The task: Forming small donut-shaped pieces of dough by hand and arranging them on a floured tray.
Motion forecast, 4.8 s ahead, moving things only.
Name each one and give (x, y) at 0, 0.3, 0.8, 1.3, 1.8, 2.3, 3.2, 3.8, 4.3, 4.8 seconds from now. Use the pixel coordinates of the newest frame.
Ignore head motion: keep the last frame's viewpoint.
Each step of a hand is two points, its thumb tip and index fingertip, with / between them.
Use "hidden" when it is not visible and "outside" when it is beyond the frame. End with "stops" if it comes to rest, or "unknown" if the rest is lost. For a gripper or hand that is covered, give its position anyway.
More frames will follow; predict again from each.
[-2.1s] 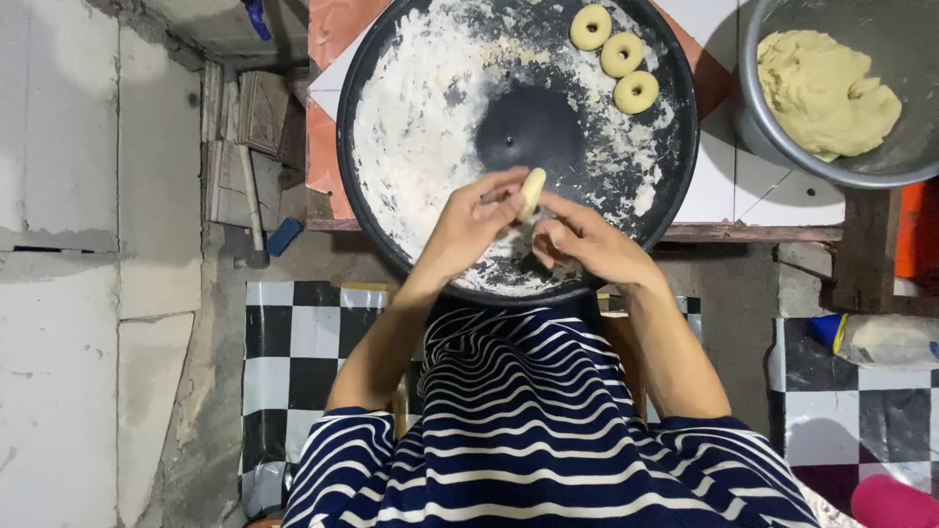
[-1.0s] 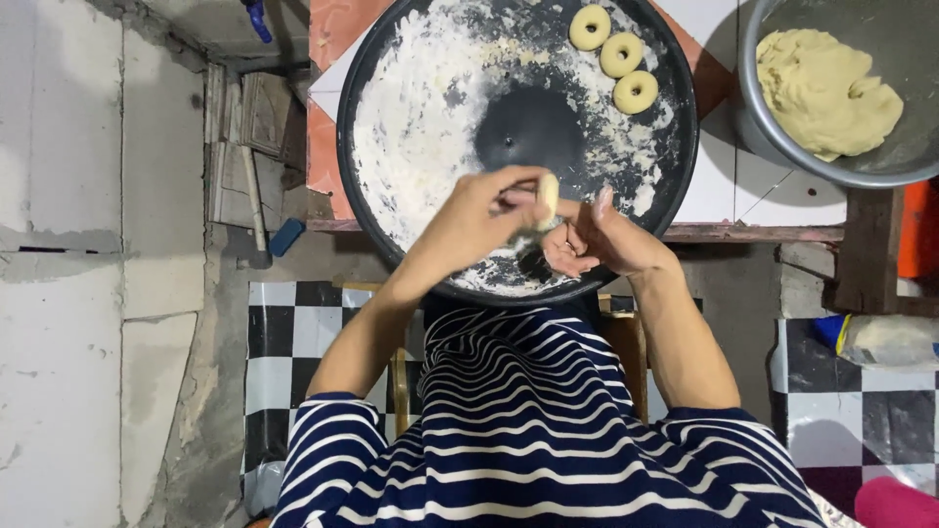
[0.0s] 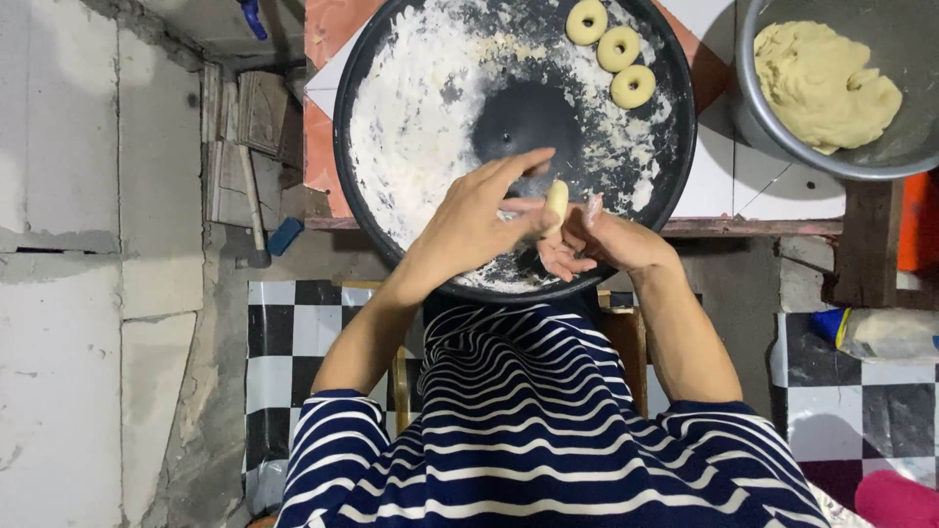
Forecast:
pale yellow dough ring: (556, 207) (556, 209) (549, 220) (537, 219) (527, 215) (522, 213) (510, 211) (479, 196) (502, 203) (529, 211)
left hand: (557, 228)/(556, 158) (562, 256)/(570, 173) (554, 258)/(567, 193) (540, 284)/(555, 184) (540, 240)/(545, 189) (508, 224)/(532, 168) (507, 210)/(513, 178) (486, 189)/(484, 168) (488, 182)/(507, 161) (542, 233)/(542, 177)
right hand: (581, 181)/(531, 254) (585, 195)/(544, 252) (554, 211)/(528, 264) (548, 212)/(549, 281) (525, 218)/(545, 266) (525, 213)/(517, 247) (512, 219)/(514, 257) (524, 190)/(481, 211) (533, 196)/(496, 177) (632, 163)/(537, 142)

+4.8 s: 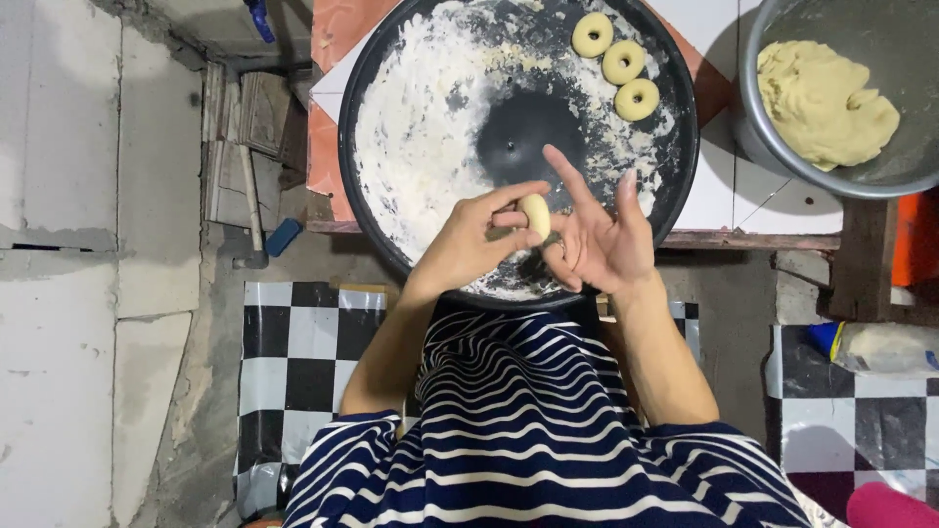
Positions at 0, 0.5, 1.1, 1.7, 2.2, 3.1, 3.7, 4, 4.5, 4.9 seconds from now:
pale yellow dough ring: (536, 217) (541, 216) (548, 222) (547, 223) (555, 221) (554, 227) (546, 232) (545, 226) stops
left hand: (548, 239)/(549, 184) (549, 262)/(548, 179) (558, 256)/(562, 193) (550, 232)/(540, 187) (563, 274)/(550, 180) (577, 276)/(553, 168) (557, 259)/(552, 201) (556, 256)/(551, 199) (548, 244)/(543, 197) (558, 248)/(556, 197)
right hand: (640, 173)/(546, 149) (650, 181)/(550, 152) (632, 195)/(539, 155) (630, 208)/(544, 159) (628, 213)/(544, 155) (616, 214)/(531, 165) (595, 231)/(528, 181) (597, 234)/(522, 178) (589, 237)/(524, 180) (596, 235)/(529, 170)

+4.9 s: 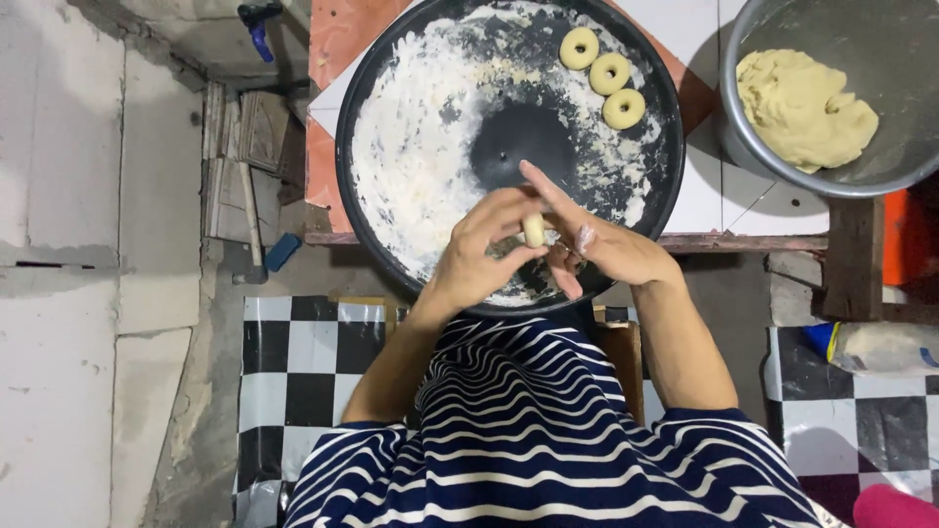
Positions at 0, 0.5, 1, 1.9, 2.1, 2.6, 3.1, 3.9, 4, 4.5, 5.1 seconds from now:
pale yellow dough ring: (533, 229) (532, 220) (530, 224) (543, 133) (532, 157) (538, 147) (548, 165) (556, 113) (531, 151) (534, 144) (540, 170)
left hand: (552, 253)/(548, 203) (543, 242)/(514, 173) (573, 266)/(580, 241) (497, 258)/(499, 232) (492, 260)/(494, 233) (501, 262)/(505, 233) (495, 122)/(542, 134) (476, 225)/(474, 201) (476, 227)/(475, 203) (492, 229)/(491, 208) (486, 129)/(525, 133)
right hand: (586, 236)/(522, 177) (595, 221)/(528, 162) (606, 202)/(532, 156) (518, 182)/(507, 126) (538, 169)/(532, 118) (526, 175)/(521, 142) (577, 151)/(572, 124) (539, 126)/(538, 93) (522, 180)/(515, 120) (522, 170)/(511, 138) (564, 164)/(561, 130)

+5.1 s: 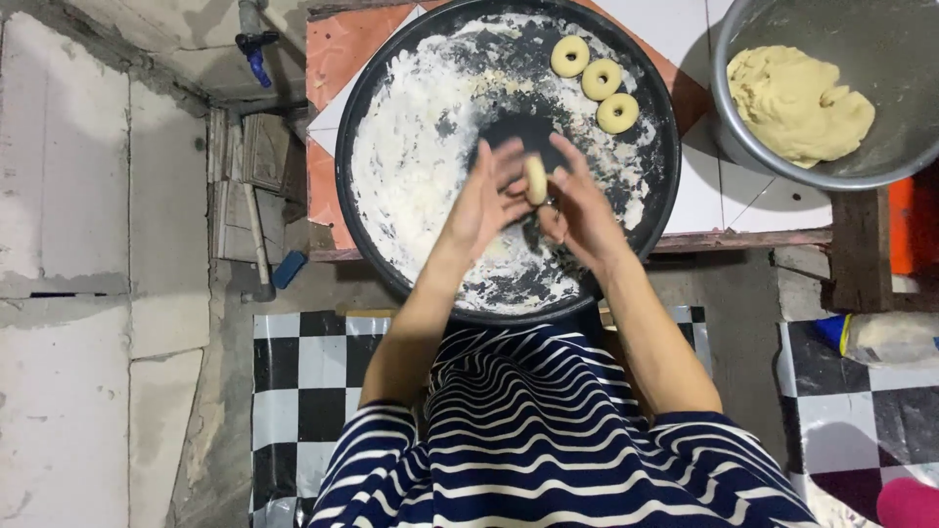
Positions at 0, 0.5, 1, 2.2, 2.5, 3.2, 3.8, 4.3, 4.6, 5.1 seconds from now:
pale yellow dough ring: (536, 179) (566, 116) (519, 174) (526, 213) (582, 105) (535, 160) (497, 207) (526, 203) (528, 216) (532, 221)
left hand: (479, 142)/(519, 143) (484, 217)/(491, 193) (464, 234)/(466, 221) (436, 243)/(502, 127) (498, 237)/(494, 206) (498, 243)/(494, 223) (479, 177)/(511, 174) (513, 186)/(504, 161) (545, 256)/(547, 184) (538, 245)/(522, 192)
right hand: (558, 172)/(554, 139) (550, 133)/(574, 82) (542, 164)/(538, 126) (534, 197)/(536, 170) (563, 127)/(603, 74) (529, 187)/(514, 154) (525, 206)/(517, 181) (586, 186)/(550, 157) (593, 184)/(542, 158) (599, 189)/(539, 159)

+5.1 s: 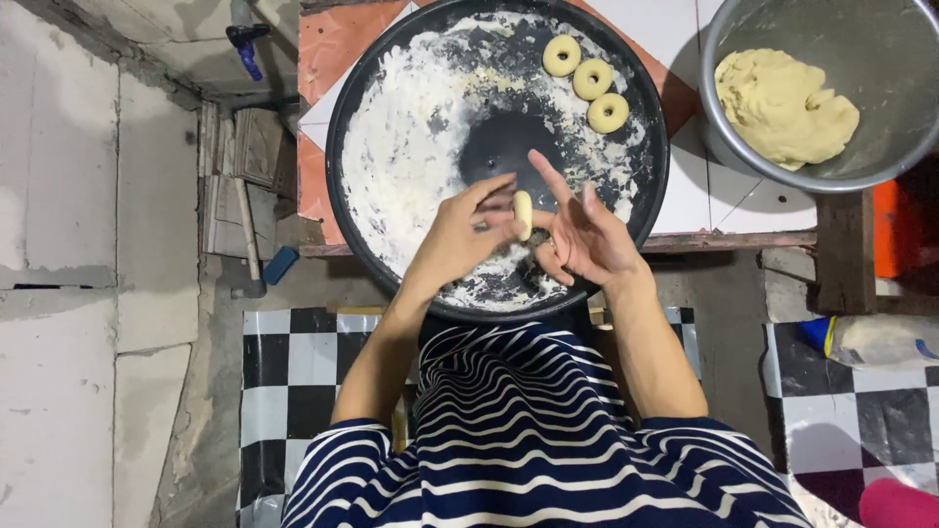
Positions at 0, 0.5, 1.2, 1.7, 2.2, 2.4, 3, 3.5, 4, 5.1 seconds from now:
pale yellow dough ring: (522, 216) (518, 220) (530, 227) (523, 229) (522, 219) (519, 224) (524, 219) (516, 221) (513, 216) (515, 153)
left hand: (529, 240)/(513, 186) (514, 228)/(521, 220) (534, 248)/(517, 178) (541, 264)/(528, 198) (520, 232)/(499, 181) (499, 216)/(523, 186) (530, 236)/(515, 188) (526, 247)/(515, 203) (504, 236)/(500, 201) (481, 241)/(479, 222)
right hand: (589, 185)/(531, 154) (577, 202)/(526, 160) (573, 208)/(520, 159) (546, 221)/(509, 163) (546, 222)/(518, 170) (554, 217)/(514, 169) (555, 222)/(518, 171) (545, 217)/(512, 170) (521, 192)/(508, 183) (508, 186)/(495, 155)

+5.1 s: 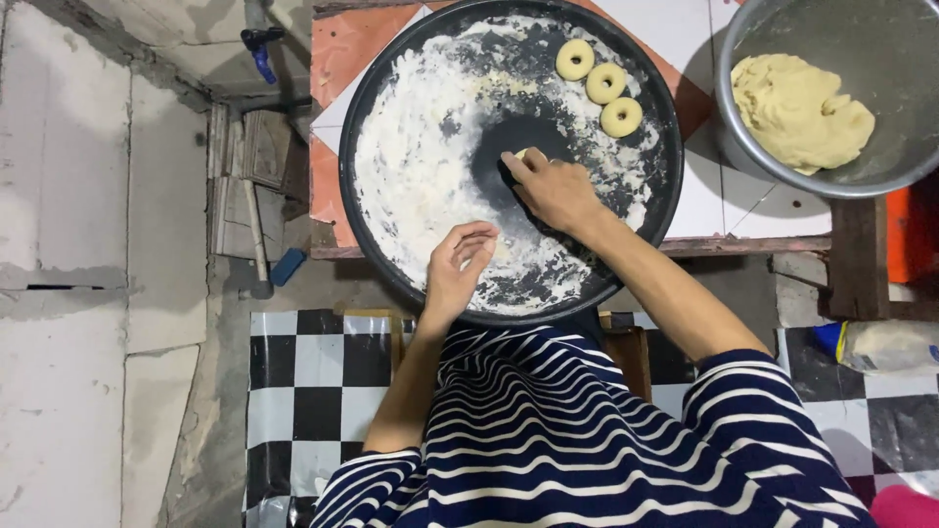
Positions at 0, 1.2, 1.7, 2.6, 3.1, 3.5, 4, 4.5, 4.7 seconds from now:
pale yellow dough ring: (525, 155) (584, 109) (533, 168) (518, 196) (570, 144) (531, 165) (528, 163) (536, 188) (528, 220)
left hand: (493, 243)/(490, 224) (494, 209)/(507, 182) (471, 223)/(476, 205) (475, 155)/(514, 157) (509, 222)/(520, 180) (500, 260)/(495, 233) (506, 260)/(500, 233) (474, 154)/(526, 159) (462, 125)/(514, 57)
right hand: (519, 188)/(506, 158) (559, 126)/(586, 74) (532, 173)/(526, 134) (562, 177)/(540, 155) (551, 163)/(577, 109) (523, 201)/(506, 164) (523, 190)/(508, 160) (561, 173)/(552, 145) (541, 203)/(545, 169)

